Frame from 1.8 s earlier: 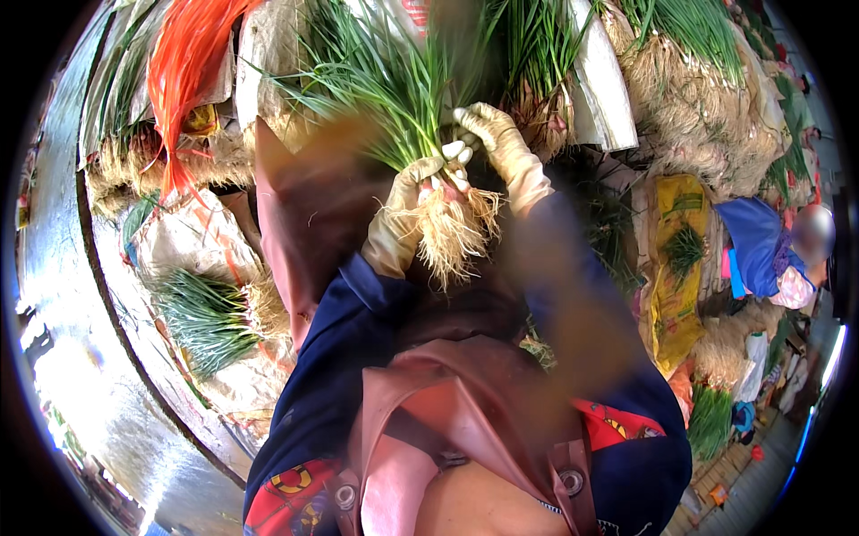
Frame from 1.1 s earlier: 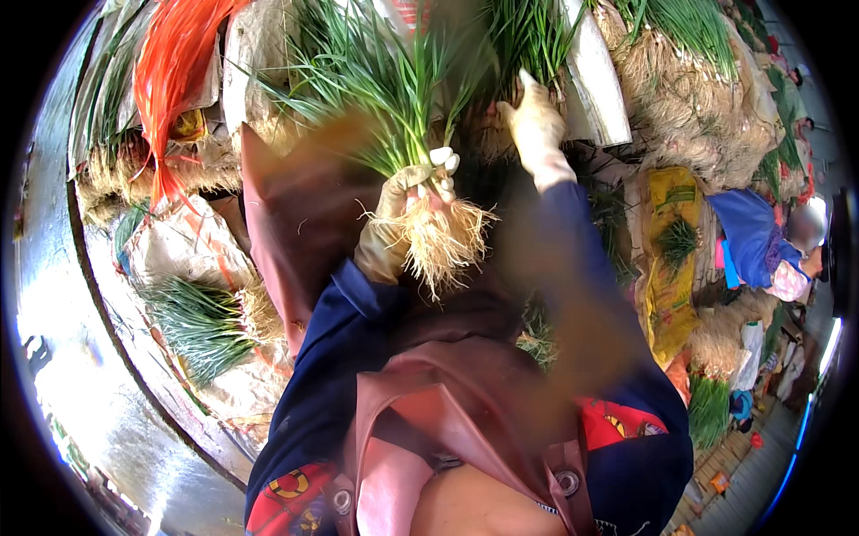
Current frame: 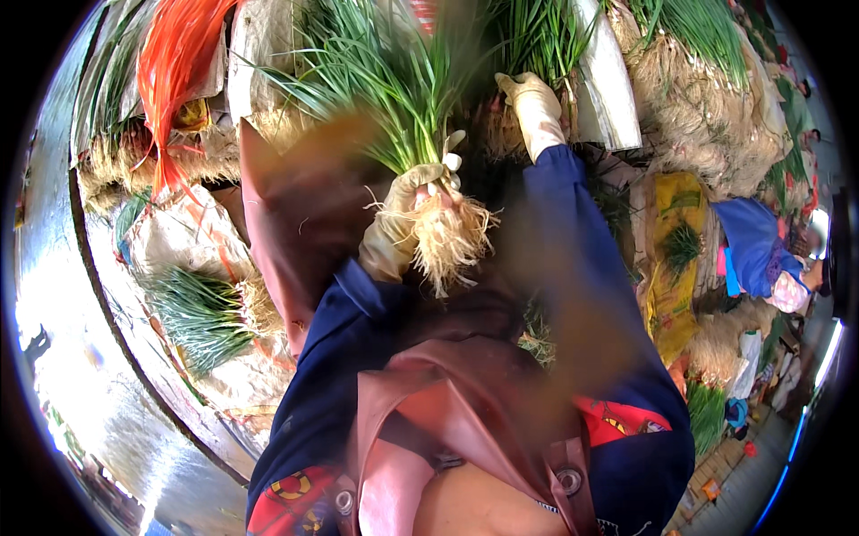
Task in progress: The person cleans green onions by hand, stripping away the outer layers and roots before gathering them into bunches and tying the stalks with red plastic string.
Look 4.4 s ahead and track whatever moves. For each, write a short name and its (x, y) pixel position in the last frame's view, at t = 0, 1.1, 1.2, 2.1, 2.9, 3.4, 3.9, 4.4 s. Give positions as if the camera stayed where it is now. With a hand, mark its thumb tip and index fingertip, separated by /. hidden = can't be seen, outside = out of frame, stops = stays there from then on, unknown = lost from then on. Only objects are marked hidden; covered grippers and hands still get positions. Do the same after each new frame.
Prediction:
small bunch of green onions: (416, 134) (430, 130) (428, 131) (433, 136) (436, 134) (431, 130) (440, 138) (436, 139)
left hand: (431, 170)/(455, 154) (440, 169)/(465, 144) (440, 169)/(466, 145) (440, 176)/(465, 169) (442, 170)/(465, 150) (442, 169)/(468, 141) (453, 175)/(478, 170) (446, 173)/(471, 157)
right hand: (506, 77)/(521, 88) (483, 125)/(494, 92) (484, 125)/(494, 95) (511, 104)/(493, 103) (498, 207)/(502, 212) (536, 87)/(557, 95) (481, 170)/(490, 168) (503, 137)/(503, 152)

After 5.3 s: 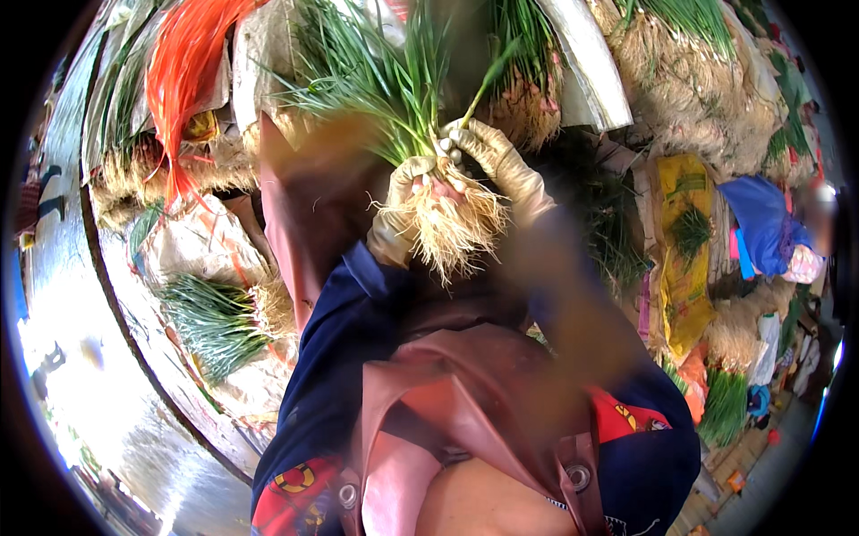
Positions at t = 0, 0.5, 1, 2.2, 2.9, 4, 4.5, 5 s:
small bunch of green onions: (413, 127) (414, 134) (418, 126) (413, 123) (437, 118) (424, 115) (440, 130) (144, 332)
left hand: (421, 161)/(441, 158) (425, 165)/(454, 145) (450, 159)/(482, 148) (464, 161)/(471, 158) (485, 167)/(485, 149) (466, 132)/(482, 106) (541, 160)/(547, 115) (157, 321)/(151, 309)
right hand: (455, 136)/(444, 133) (457, 151)/(458, 149) (459, 104)/(455, 92) (448, 116)/(447, 105) (476, 73)/(474, 33) (561, 152)/(577, 102) (468, 125)/(473, 88) (292, 136)/(300, 106)

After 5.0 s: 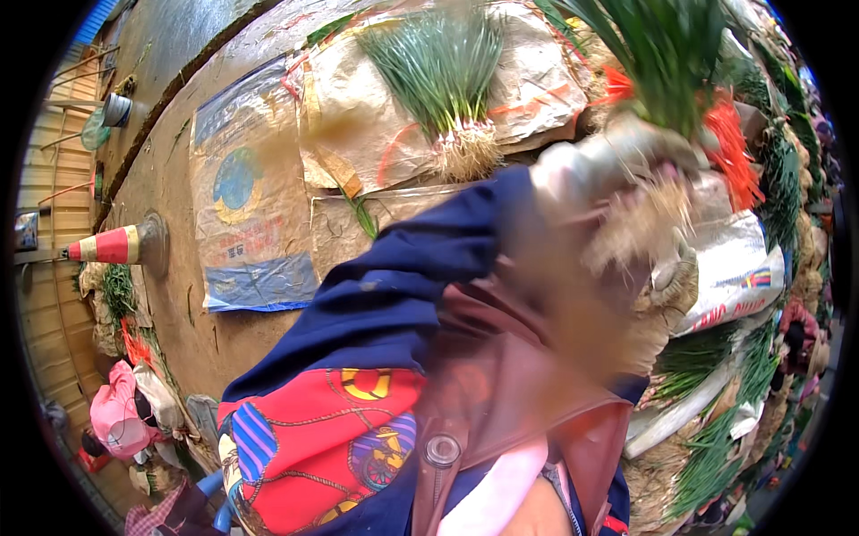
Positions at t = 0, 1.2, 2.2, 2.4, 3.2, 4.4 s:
small bunch of green onions: (664, 107) (367, 142) (399, 113) (397, 113) (398, 99) (423, 111)
large bundle of green onions: (447, 94) (444, 101) (444, 91) (443, 93) (450, 73) (448, 99)
left hand: (694, 162)/(698, 159) (391, 152)/(399, 148) (419, 121)/(428, 113) (415, 120)/(424, 111) (418, 110)/(427, 108) (421, 133)/(429, 130)
right hand: (691, 260)/(690, 252) (455, 117)/(462, 110) (434, 107)/(432, 105) (432, 111)/(431, 112) (444, 87)/(440, 89) (467, 110)/(470, 114)

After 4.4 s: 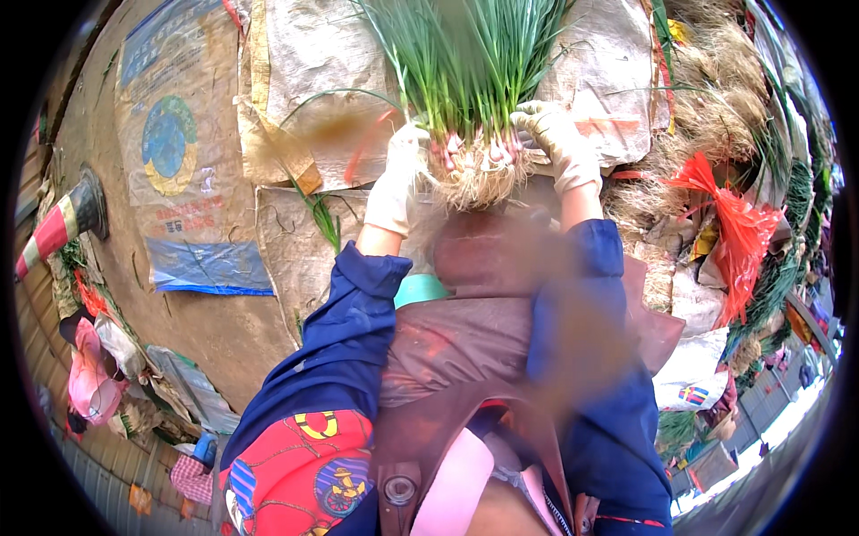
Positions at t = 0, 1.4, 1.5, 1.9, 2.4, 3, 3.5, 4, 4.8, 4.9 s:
large bundle of green onions: (486, 87) (479, 84) (479, 83) (480, 79) (470, 70) (461, 57) (468, 74) (469, 84) (477, 52) (472, 52)
red plastic string: (591, 126) (591, 126) (591, 126) (591, 126) (591, 126) (591, 126) (591, 126) (541, 116) (493, 126) (489, 124)
left hand: (430, 129)/(443, 126) (452, 113)/(453, 119) (461, 110)/(455, 115) (483, 114)/(429, 96) (488, 120)/(426, 108) (503, 124)/(427, 108) (501, 125)/(423, 107) (387, 135)/(368, 107) (477, 126)/(471, 127) (474, 132)/(464, 128)
right hand: (508, 116)/(509, 118) (521, 89)/(533, 99) (486, 100)/(494, 97) (491, 122)/(485, 110) (520, 118)/(520, 119) (442, 30)/(456, 33) (552, 5)/(536, 14) (592, 113)/(580, 128) (483, 123)/(467, 107) (482, 117)/(467, 103)

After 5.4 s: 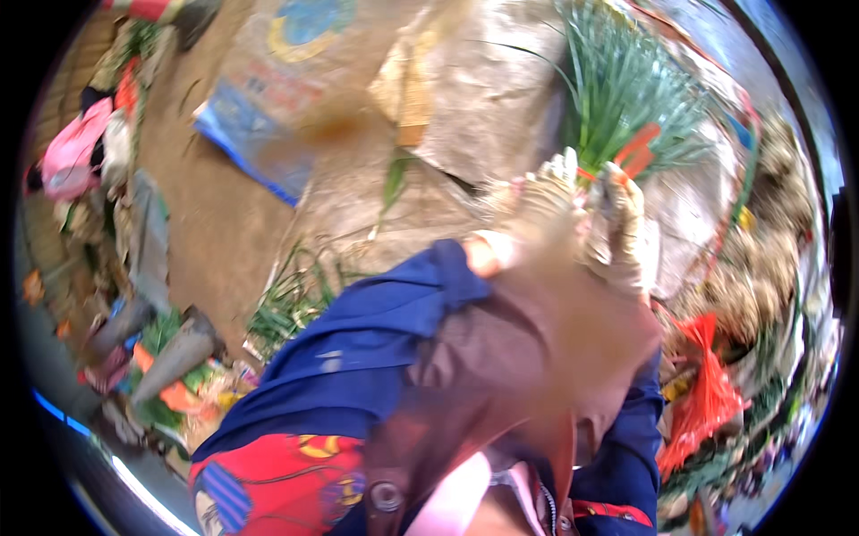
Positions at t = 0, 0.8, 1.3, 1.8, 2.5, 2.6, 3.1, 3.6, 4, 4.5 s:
large bundle of green onions: (611, 141) (595, 158) (600, 165) (607, 166) (607, 165) (618, 165) (609, 166) (615, 168) (620, 160) (611, 161)
red plastic string: (628, 154) (596, 156) (594, 159) (602, 162) (584, 157) (595, 158) (571, 191) (576, 189) (619, 164) (577, 155)
left hand: (582, 208)/(571, 163) (505, 153)/(483, 116) (525, 160)/(506, 132) (507, 136)/(506, 129) (535, 164)/(536, 133) (548, 179)/(556, 152) (558, 181)/(572, 182) (569, 152)/(568, 157) (539, 128)/(551, 141) (555, 157)/(546, 163)
right hand: (614, 172)/(600, 175) (582, 160)/(570, 177) (576, 163)/(562, 176) (578, 164)/(563, 177) (560, 166)/(543, 169) (566, 164)/(553, 165) (565, 165)/(557, 153) (552, 203)/(546, 199) (608, 164)/(589, 156) (573, 142)/(566, 143)

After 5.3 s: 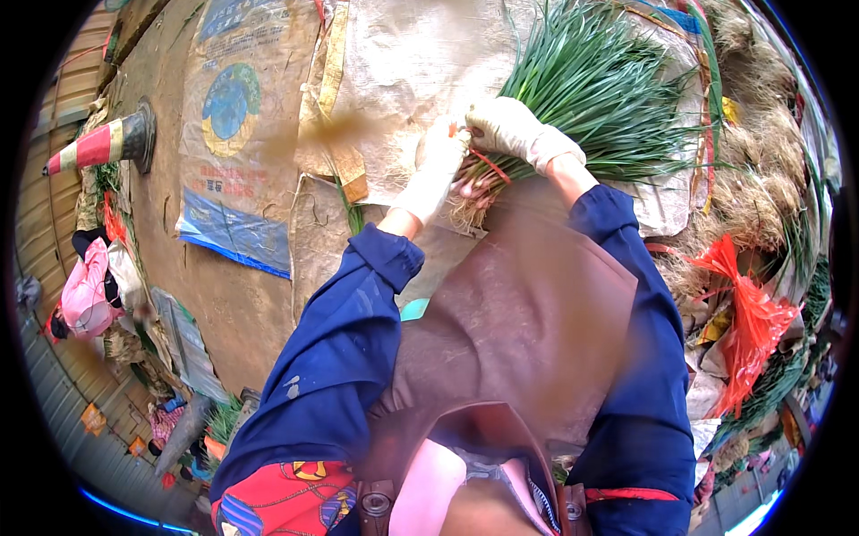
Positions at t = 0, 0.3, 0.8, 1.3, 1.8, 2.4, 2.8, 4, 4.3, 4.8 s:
large bundle of green onions: (544, 121) (550, 122) (559, 119) (526, 126) (534, 126) (543, 121) (555, 125) (546, 102) (544, 101) (533, 104)
red plastic string: (483, 159) (492, 160) (501, 158) (471, 157) (432, 179) (488, 145) (503, 140) (486, 108) (480, 98) (483, 128)
left hand: (464, 129)/(458, 132) (473, 132)/(479, 137) (495, 131)/(504, 129) (439, 132)/(452, 139) (480, 133)/(478, 133) (472, 146)/(498, 152) (490, 139)/(506, 149) (472, 146)/(437, 118) (475, 140)/(430, 100) (486, 163)/(479, 144)
right hand: (476, 135)/(478, 130) (486, 133)/(488, 132) (504, 131)/(504, 130) (483, 137)/(485, 133) (491, 165)/(482, 182) (536, 100)/(524, 117) (512, 158)/(513, 111) (528, 45)/(512, 46) (507, 66)/(500, 68) (481, 145)/(471, 149)

